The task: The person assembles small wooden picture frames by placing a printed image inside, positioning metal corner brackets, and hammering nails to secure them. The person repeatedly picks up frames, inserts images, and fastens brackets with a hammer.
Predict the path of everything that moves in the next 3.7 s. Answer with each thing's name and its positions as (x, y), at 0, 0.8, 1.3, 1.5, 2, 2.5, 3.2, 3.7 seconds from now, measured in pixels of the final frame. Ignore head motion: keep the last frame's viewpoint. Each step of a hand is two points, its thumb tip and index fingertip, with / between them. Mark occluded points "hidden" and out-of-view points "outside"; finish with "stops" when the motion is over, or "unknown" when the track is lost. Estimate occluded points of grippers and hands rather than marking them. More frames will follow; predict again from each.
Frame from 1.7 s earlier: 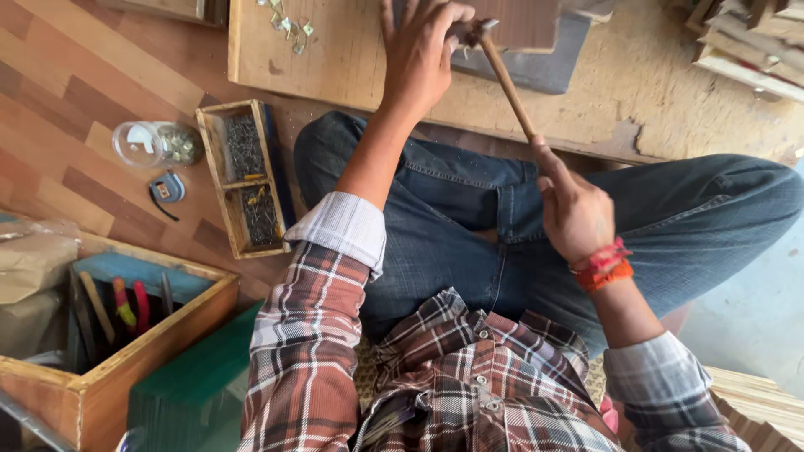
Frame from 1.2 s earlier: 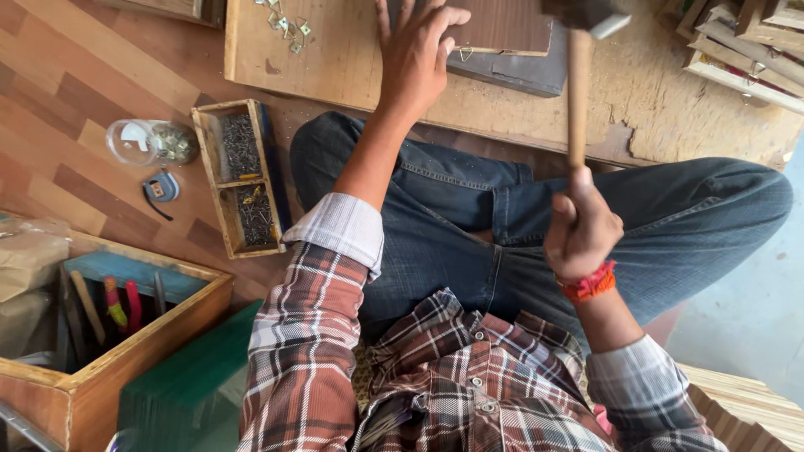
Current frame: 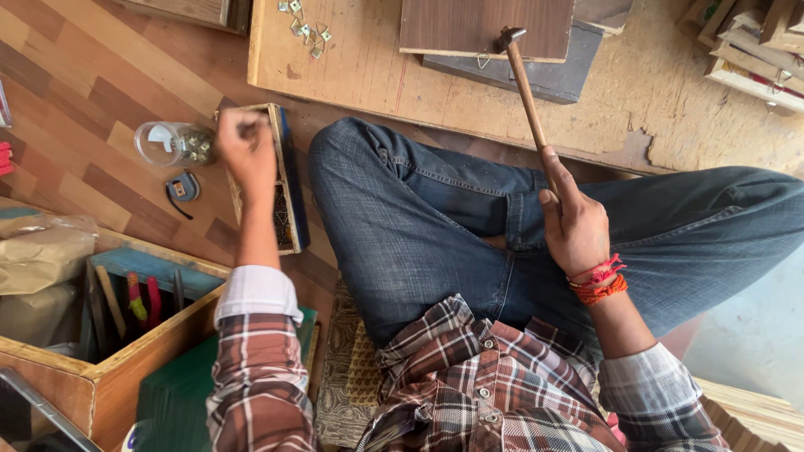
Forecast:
wooden-handled hammer: (528, 100) (534, 92) (524, 102) (556, 96) (555, 87) (517, 109) (496, 166) (488, 204)
picture frame with dark brown back: (485, 23) (485, 23) (485, 23) (485, 23) (485, 23) (485, 23) (500, 3) (658, 20)
left hand: (264, 116)/(258, 117) (482, 49)/(472, 45) (473, 52)/(468, 45) (463, 46)/(472, 27) (461, 49)/(445, 15) (460, 49)/(442, 11) (434, 20)/outside (557, 95)/(540, 6)
right hand: (544, 193)/(551, 147) (553, 187)/(558, 147) (552, 195)/(555, 155) (565, 189)/(574, 152) (571, 184)/(575, 147) (553, 198)/(551, 161) (511, 229)/(519, 191) (561, 120)/(574, 96)

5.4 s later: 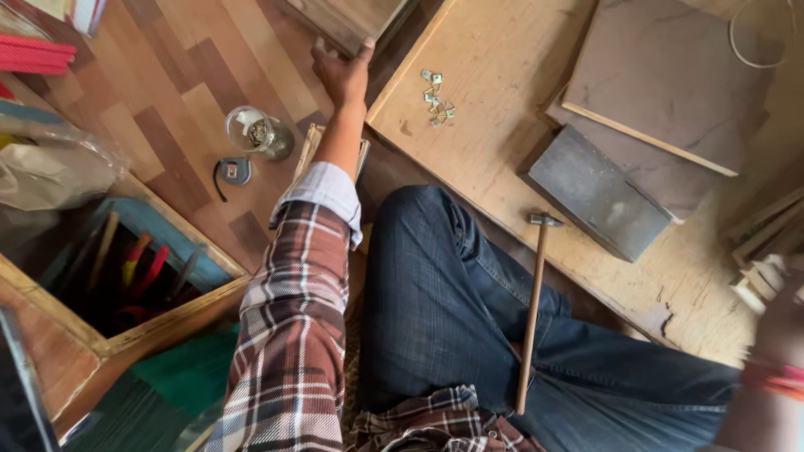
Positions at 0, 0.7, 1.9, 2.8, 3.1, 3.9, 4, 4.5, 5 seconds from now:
picture frame with light wood back: (352, 18) (354, 19) (589, 199) (613, 216) (608, 207) (578, 202) (574, 191) (578, 176) (727, 146)
small metal hanger bracket: hidden (446, 104) hidden hidden (628, 120) hidden hidden hidden hidden
left hand: (372, 26)/(323, 18) (323, 33)/(311, 30) (441, 164)/(451, 163) (584, 123)/(586, 120) (585, 117)/(585, 115) (519, 116)/(560, 92) (455, 120)/(474, 95) (341, 186)/(347, 164) (341, 181)/(343, 170)
right hand: (741, 261)/(760, 253) (446, 105)/(453, 101) (675, 185)/(678, 187) (681, 133)/(662, 109) (658, 123)/(649, 120) (658, 182)/(752, 98) (664, 167)/(719, 102) (685, 153)/(725, 100) outside

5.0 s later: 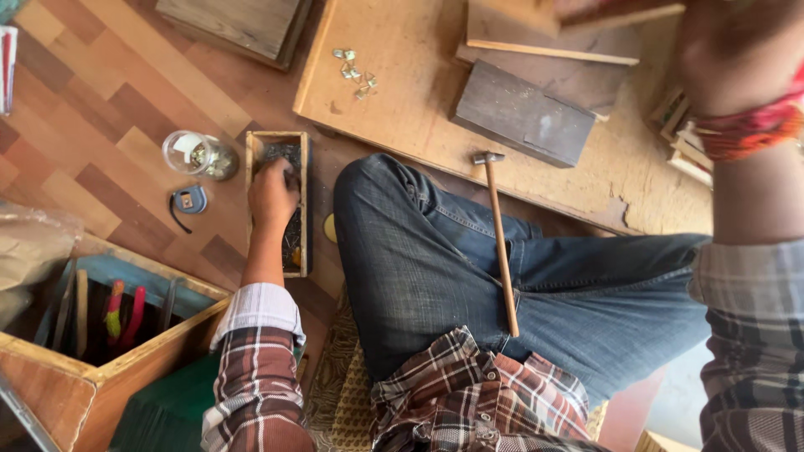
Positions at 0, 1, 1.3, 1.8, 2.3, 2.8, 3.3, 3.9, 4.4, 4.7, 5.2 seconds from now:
wooden-handled hammer: (500, 241) (503, 236) (552, 200) (570, 162) (573, 155) (569, 150) (536, 171) (546, 165) stops
picture frame with light wood back: (584, 13) (575, 98) stops
left hand: (291, 182)/(289, 170) (503, 110)/(501, 106) (508, 120)/(503, 113) (507, 123)/(500, 115) (487, 116)/(482, 72) (489, 115)/(478, 74) (490, 116)/(487, 79) (344, 127)/(337, 117) (281, 178)/(280, 172) (326, 139)/(327, 131) (508, 116)/(503, 112)
right hand: (679, 19)/(678, 14) (494, 267)/(513, 215) (556, 271)/(576, 230) (572, 236)/(578, 203) (581, 235)/(590, 205) (582, 238)/(586, 209) (557, 245)/(559, 217) (549, 241)/(558, 204) stops

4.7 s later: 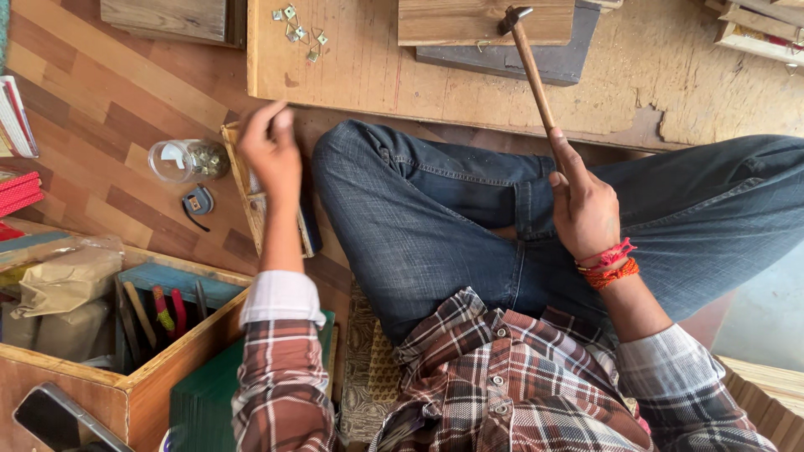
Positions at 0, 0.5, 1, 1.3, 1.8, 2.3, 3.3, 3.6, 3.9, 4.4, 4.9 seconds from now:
wooden-handled hammer: (535, 83) (534, 82) (549, 78) (570, 74) (569, 103) (586, 114) (506, 183) stops
picture frame with light wood back: (485, 20) (485, 20) (485, 20) (485, 20) (485, 20) (485, 20) (624, 3) outside outside stops
picture frame with grey-brown back: (163, 16) (163, 16) (163, 16) (163, 16) (163, 16) (163, 16) (163, 16) (163, 16) (163, 16) (162, 4) outside
left hand: (289, 113)/(287, 104) (483, 33)/(474, 29) (484, 36)/(475, 31) (472, 29)/(468, 13) (459, 39)/outside (458, 36)/outside (448, 48)/outside (276, 73)/(251, 47) (230, 66)/(193, 48) (231, 15)/(188, 28) (198, 21)/(198, 31)
right hand: (554, 175)/(558, 130) (556, 178)/(559, 133) (565, 172)/(567, 131) (579, 174)/(587, 140) (571, 170)/(575, 136) (568, 180)/(570, 145) (578, 92)/(592, 68) outside (737, 54)/(720, 38) (375, 21)/outside (309, 2)/outside

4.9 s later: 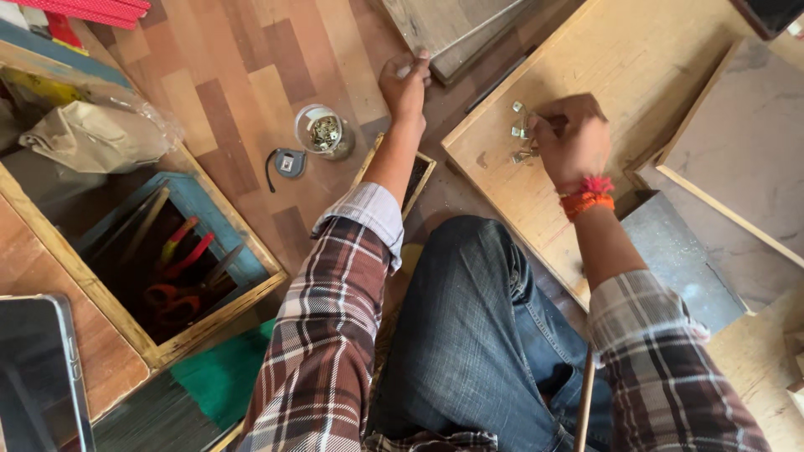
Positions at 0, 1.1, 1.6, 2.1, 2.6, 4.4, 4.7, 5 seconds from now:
picture frame with grey-brown back: (452, 25) (664, 306) (669, 315) (650, 295) (666, 295) hidden (730, 268) (723, 262)
small metal hanger bracket: (528, 129) hidden (663, 146) (672, 156) (686, 162) hidden (645, 274) (641, 262)
left hand: (428, 41)/(416, 43) (443, 147)/(450, 147) (593, 177)/(661, 169) (608, 160)/(650, 146) (617, 145)/(683, 99) (398, 167)/(398, 165) (381, 188)/(392, 169) (389, 179)/(388, 176)
right hand: (539, 118)/(544, 114) outside (686, 141)/(682, 140) (705, 169)/(716, 144) (694, 218)/outside unknown

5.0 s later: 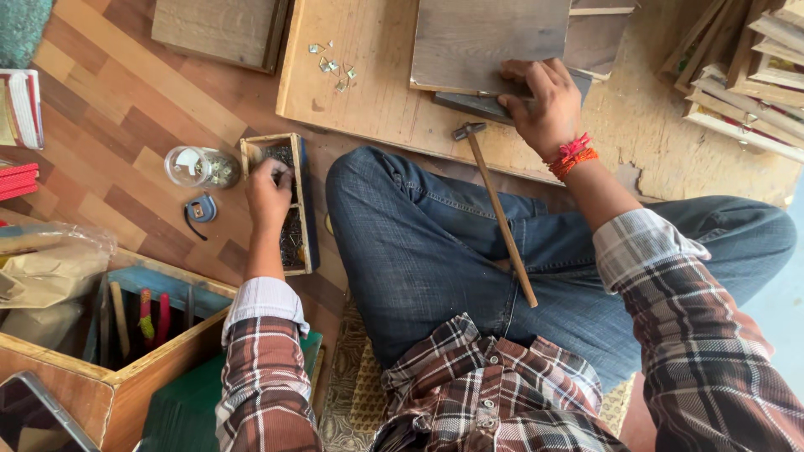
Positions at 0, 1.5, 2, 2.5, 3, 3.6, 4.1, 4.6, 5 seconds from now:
wooden-handled hammer: (500, 213) (522, 213) (555, 154) (548, 128) (530, 128) (568, 143) (553, 137) (509, 187) (531, 230)
picture frame with grey-brown back: (487, 43) (511, 43) (511, 43) (511, 43) (511, 43) (511, 43) (511, 43) (506, 49) (609, 57)
left hand: (288, 172)/(284, 170) (297, 119)/(291, 112) (463, 72)/(464, 67) (481, 95)/(476, 89) (483, 96)/(476, 87) (463, 88)/(437, 43) (462, 89)/(438, 44) (457, 62)/(455, 21) (555, 113)/(537, 30)
right hand: (505, 100)/(508, 66) (517, 271)/(521, 230) (560, 229)/(570, 195) (565, 212)/(569, 179) (554, 210)/(556, 180) (561, 214)/(565, 186) (558, 215)/(559, 183) (523, 228)/(535, 194) (532, 146)/(538, 129)

